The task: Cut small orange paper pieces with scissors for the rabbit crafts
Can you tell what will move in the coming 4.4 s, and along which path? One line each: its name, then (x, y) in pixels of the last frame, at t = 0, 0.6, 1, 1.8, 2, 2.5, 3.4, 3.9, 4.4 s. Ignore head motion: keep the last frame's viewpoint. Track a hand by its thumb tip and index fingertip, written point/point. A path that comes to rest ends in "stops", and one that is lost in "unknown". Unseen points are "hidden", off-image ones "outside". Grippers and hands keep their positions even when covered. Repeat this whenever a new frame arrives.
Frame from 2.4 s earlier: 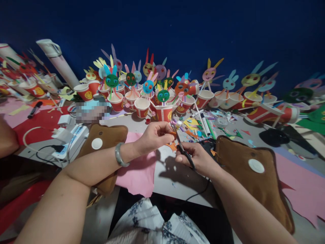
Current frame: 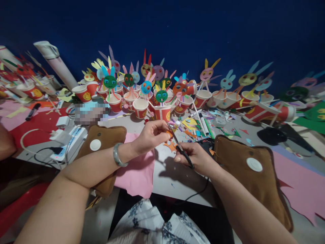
black-handled scissors: (180, 146) (185, 140) (196, 137) (194, 138) (193, 138) (196, 138) (196, 137) (181, 145) (179, 144)
small orange paper piece: (170, 134) (173, 131) (178, 141) (177, 145) (177, 145) (179, 142) (178, 142) (175, 133) (175, 132)
left hand: (171, 135)/(166, 135) (173, 131)/(172, 135) (178, 140)/(175, 145) (178, 140)/(175, 143) (180, 141)/(176, 145) (181, 140)/(176, 143) (180, 143)/(174, 143) (178, 133)/(170, 137) (178, 133)/(171, 136)
right hand: (172, 158)/(184, 159) (172, 149)/(182, 154) (178, 143)/(180, 142) (179, 144)/(181, 147) (177, 145)/(180, 148) (180, 142)/(183, 147) (182, 142)/(183, 147) (172, 157)/(174, 153) (170, 156)/(174, 154)

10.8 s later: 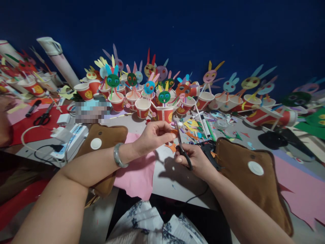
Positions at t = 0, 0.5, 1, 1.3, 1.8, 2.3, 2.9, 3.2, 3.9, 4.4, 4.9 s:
small orange paper piece: (175, 132) (174, 132) (173, 131) (173, 132) (173, 131) (172, 131) (172, 130) (171, 130) stops
left hand: (177, 136)/(171, 135) (175, 135)/(171, 134) (174, 134)/(171, 133) (172, 132)/(170, 132) (176, 134)/(171, 133) (173, 133)/(169, 133) (171, 133)/(168, 132) (169, 130)/(168, 131) (174, 131)/(169, 131) (171, 131)/(168, 131) (170, 131)/(167, 131)

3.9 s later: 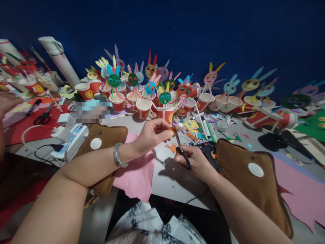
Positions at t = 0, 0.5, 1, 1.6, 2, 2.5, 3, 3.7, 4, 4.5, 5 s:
small orange paper piece: (172, 129) (172, 129) (170, 129) (170, 128) (170, 128) (171, 128) (173, 131) (166, 122) stops
left hand: (175, 132)/(170, 132) (172, 132)/(169, 132) (171, 131)/(168, 132) (169, 131)/(168, 130) (169, 130)/(168, 130) (172, 126)/(169, 128) (174, 133)/(169, 133) (168, 123)/(167, 128) (171, 123)/(170, 127) (168, 122)/(170, 127) (169, 120)/(168, 126)

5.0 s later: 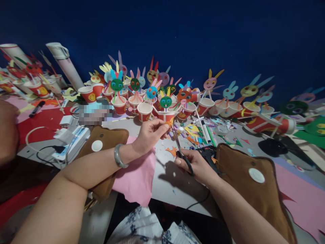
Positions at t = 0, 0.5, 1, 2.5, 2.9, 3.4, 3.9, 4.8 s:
small orange paper piece: (169, 124) (170, 128) (173, 133) (174, 139) (175, 140) (174, 139) (173, 138) (172, 138)
left hand: (170, 124)/(169, 130) (170, 126)/(169, 132) (173, 134)/(170, 140) (173, 142)/(170, 146) (176, 144)/(173, 144) (174, 142)/(170, 144) (172, 141)/(170, 143) (169, 140)/(167, 142)

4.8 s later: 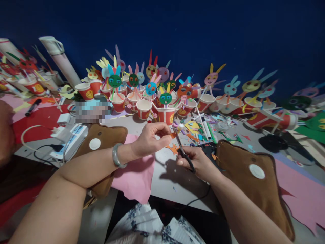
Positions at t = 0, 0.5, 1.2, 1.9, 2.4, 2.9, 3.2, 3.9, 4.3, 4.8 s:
black-handled scissors: (181, 148) (181, 148) (190, 141) (194, 142) (191, 143) (192, 141) (193, 141) (215, 139) (233, 141) (217, 138)
small orange paper piece: (172, 135) (172, 135) (170, 131) (177, 148) (177, 148) (183, 145) (188, 142) (198, 136) hidden hidden
left hand: (169, 137)/(168, 139) (168, 136)/(168, 138) (168, 131)/(168, 135) (173, 146)/(172, 151) (176, 147)/(171, 148) (156, 155)/(151, 155) (143, 149)/(136, 149) (154, 144)/(150, 143) (170, 150)/(171, 147) (170, 145)/(168, 147)
right hand: (175, 160)/(183, 163) (175, 160)/(183, 163) (178, 145)/(186, 157) (179, 148)/(182, 153) (178, 148)/(181, 154) (178, 147)/(182, 151) (179, 147)/(183, 153) (196, 139)/(197, 143) (209, 136)/(208, 142) (198, 137)/(198, 143)

